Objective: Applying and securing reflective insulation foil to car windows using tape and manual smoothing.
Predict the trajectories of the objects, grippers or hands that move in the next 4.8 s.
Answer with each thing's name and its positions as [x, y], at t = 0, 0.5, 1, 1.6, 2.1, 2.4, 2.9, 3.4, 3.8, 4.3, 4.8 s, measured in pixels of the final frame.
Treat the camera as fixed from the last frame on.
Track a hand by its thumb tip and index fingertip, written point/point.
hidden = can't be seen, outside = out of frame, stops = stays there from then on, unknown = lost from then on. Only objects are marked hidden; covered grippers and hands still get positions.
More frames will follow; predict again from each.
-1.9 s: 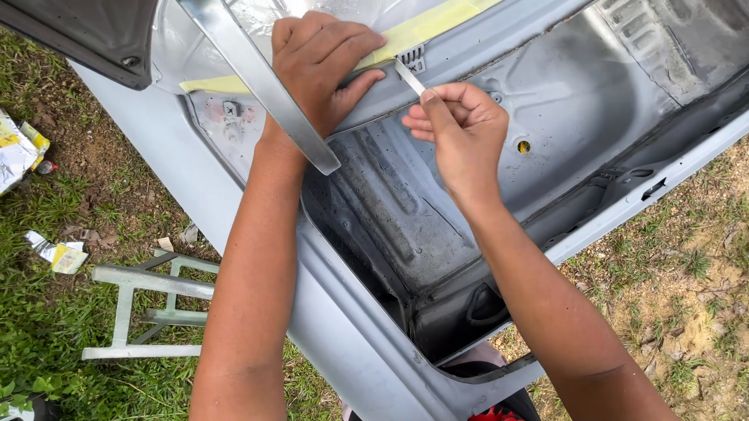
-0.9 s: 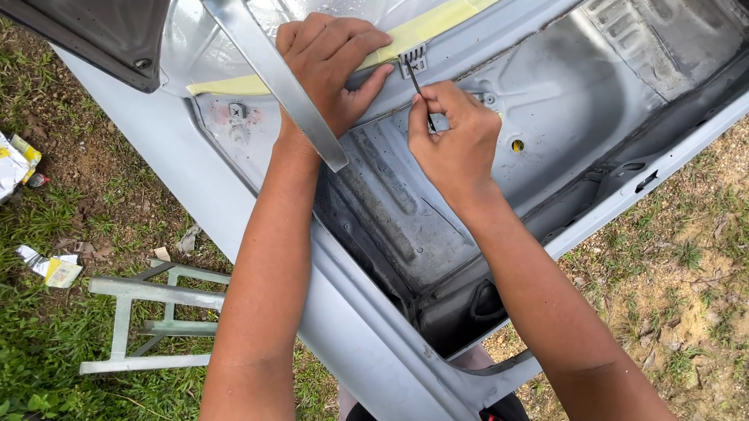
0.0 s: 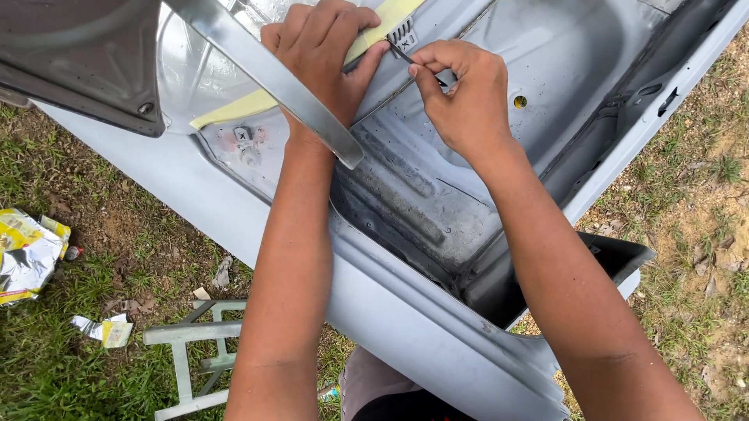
thin metal cutter blade: [412, 62] [422, 69] [419, 85] [391, 134] [445, 90] [354, 190] [295, 167] [311, 165] [306, 170] [273, 131] [264, 121]
left hand: [386, 30]/[373, 27] [402, 52]/[358, 36] [398, 80]/[385, 79] [344, 139]/[340, 138] [189, 234]/[154, 213] [202, 249]/[173, 229] [259, 110]/[261, 102] [305, 77]/[291, 65] [296, 61]/[277, 75] [218, 112]/[231, 88] [216, 130]/[229, 95]
right hand: [417, 67]/[410, 66] [423, 71]/[419, 76] [421, 89]/[421, 89] [394, 138]/[383, 141] [450, 115]/[451, 109] [356, 209]/[354, 199] [289, 183]/[292, 175] [312, 182]/[314, 175] [310, 180]/[308, 180] [269, 139]/[280, 125] [264, 123]/[282, 108]

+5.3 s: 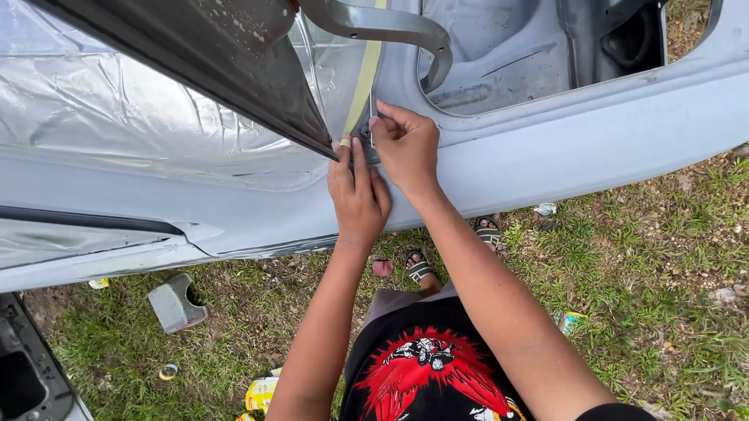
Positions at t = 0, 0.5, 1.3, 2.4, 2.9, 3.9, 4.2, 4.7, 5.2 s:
thin metal cutter blade: [372, 117] [374, 120] [377, 123] [379, 125] [373, 120] [365, 136] [359, 150] [356, 161] [358, 159]
left hand: [371, 170]/[359, 142] [372, 171]/[359, 144] [361, 175]/[353, 151] [371, 175]/[356, 145] [371, 175]/[360, 143] [367, 180]/[342, 160] [367, 182]/[341, 161] [351, 185]/[337, 159] [350, 183]/[335, 160]
right hand: [377, 122]/[379, 104] [377, 120]/[378, 103] [376, 126]/[379, 109] [379, 130]/[380, 113] [376, 120]/[376, 103] [366, 145]/[366, 129] [360, 154]/[360, 138] [357, 163]/[355, 147] [367, 168]/[353, 152]

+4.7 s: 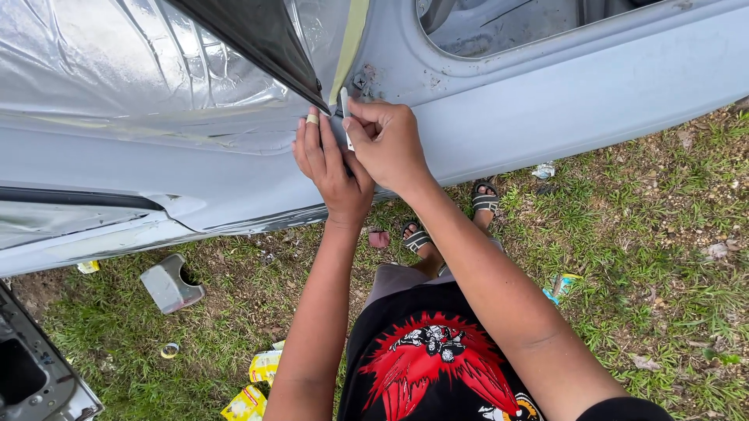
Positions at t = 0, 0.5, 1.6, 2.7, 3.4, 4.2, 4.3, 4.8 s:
thin metal cutter blade: [346, 117] [348, 115] [347, 118] [348, 121] [351, 119] [354, 157] stops
left hand: [341, 145]/[324, 115] [340, 143]/[322, 116] [339, 146]/[324, 119] [339, 138]/[330, 122] [344, 129]/[343, 133] [338, 137]/[342, 154] stops
right hand: [348, 118]/[344, 101] [359, 124]/[342, 106] [368, 127]/[345, 111] [356, 133]/[352, 119] [359, 130]/[356, 125] [343, 107]/[335, 108] [344, 107]/[337, 108] [342, 106]/[340, 112]

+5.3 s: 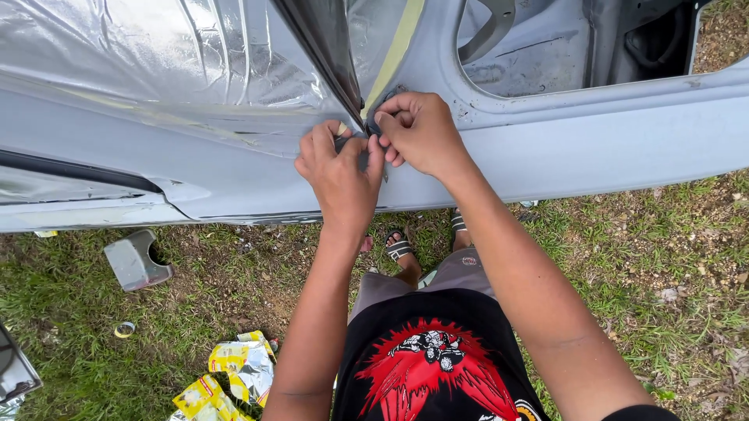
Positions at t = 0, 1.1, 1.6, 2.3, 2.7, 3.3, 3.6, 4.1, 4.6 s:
small scrap of yellow masking tape: hidden hidden hidden hidden hidden [363, 117] [365, 119] [374, 109] [382, 101]
left hand: [368, 141]/[365, 155] [365, 138]/[366, 149] [364, 137]/[369, 149] [368, 130]/[369, 137] [378, 139]/[374, 148] [379, 152]/[373, 164] [377, 153]/[372, 166] [377, 152]/[372, 162] [383, 150]/[376, 161]
right hand: [381, 119]/[376, 119] [379, 117]/[369, 119] [379, 117]/[372, 120] [379, 118]/[372, 118] [376, 120]/[368, 117] [371, 119]/[372, 115] [374, 116]/[376, 119] [384, 114]/[386, 113] [393, 106]/[396, 114]

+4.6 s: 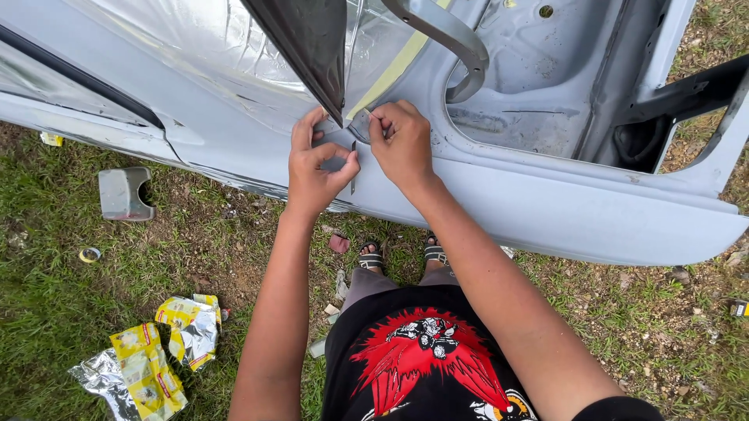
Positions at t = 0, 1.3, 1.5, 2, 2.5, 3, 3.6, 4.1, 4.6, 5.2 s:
thin metal cutter blade: [353, 166] [377, 169] [385, 180] [406, 198] [456, 165] [497, 131] [493, 125] [484, 136] [485, 136] [483, 142]
small scrap of yellow masking tape: [367, 112] [446, 150] [454, 159] [383, 174] hidden hidden hidden hidden hidden hidden
left hand: [355, 153]/[347, 160] [365, 158]/[366, 167] [374, 170]/[380, 178] [377, 177]/[392, 183] [398, 72]/[397, 68] [444, 15]/[440, 17] [440, 4]/[430, 0] outside outside [455, 1]/outside
right hand: [376, 119]/[376, 126] [432, 156]/[441, 152] [435, 162]/[424, 143] [400, 203]/[398, 183] [447, 164]/[454, 162] [493, 127]/[493, 124] [491, 120]/[488, 117] [479, 134]/[478, 131] [479, 133]/[478, 131] [476, 139]/[476, 139]

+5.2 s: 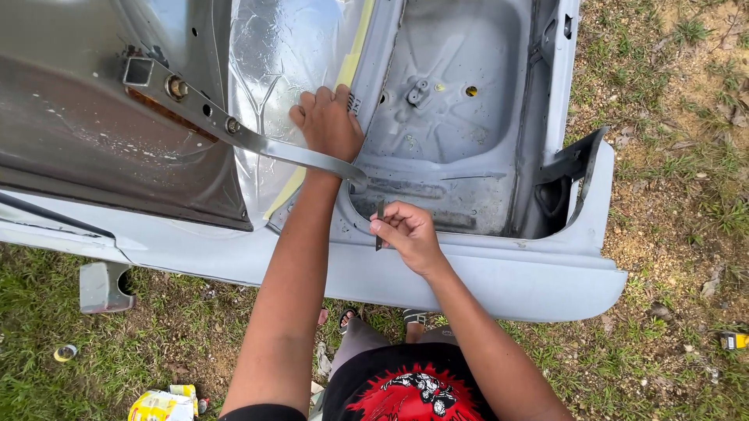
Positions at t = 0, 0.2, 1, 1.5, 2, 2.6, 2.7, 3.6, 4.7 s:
thin metal cutter blade: [379, 226] [379, 226] [382, 225] [391, 215] [379, 233] [181, 323] [144, 347] outside outside
small scrap of yellow masking tape: hidden hidden hidden hidden hidden [155, 331] [120, 353] outside hidden
left hand: [349, 115]/[345, 99] [341, 119]/[343, 102] [347, 118]/[343, 97] [343, 122]/[339, 98] [329, 198]/[318, 177] [136, 358]/[126, 327] [101, 379]/[96, 346] outside outside
right hand: [372, 224]/[374, 223] [373, 225]/[374, 224] [377, 224]/[376, 222] [386, 213]/[382, 207] [372, 233]/[368, 227] [173, 333]/[174, 330] [131, 351]/[134, 348] outside outside

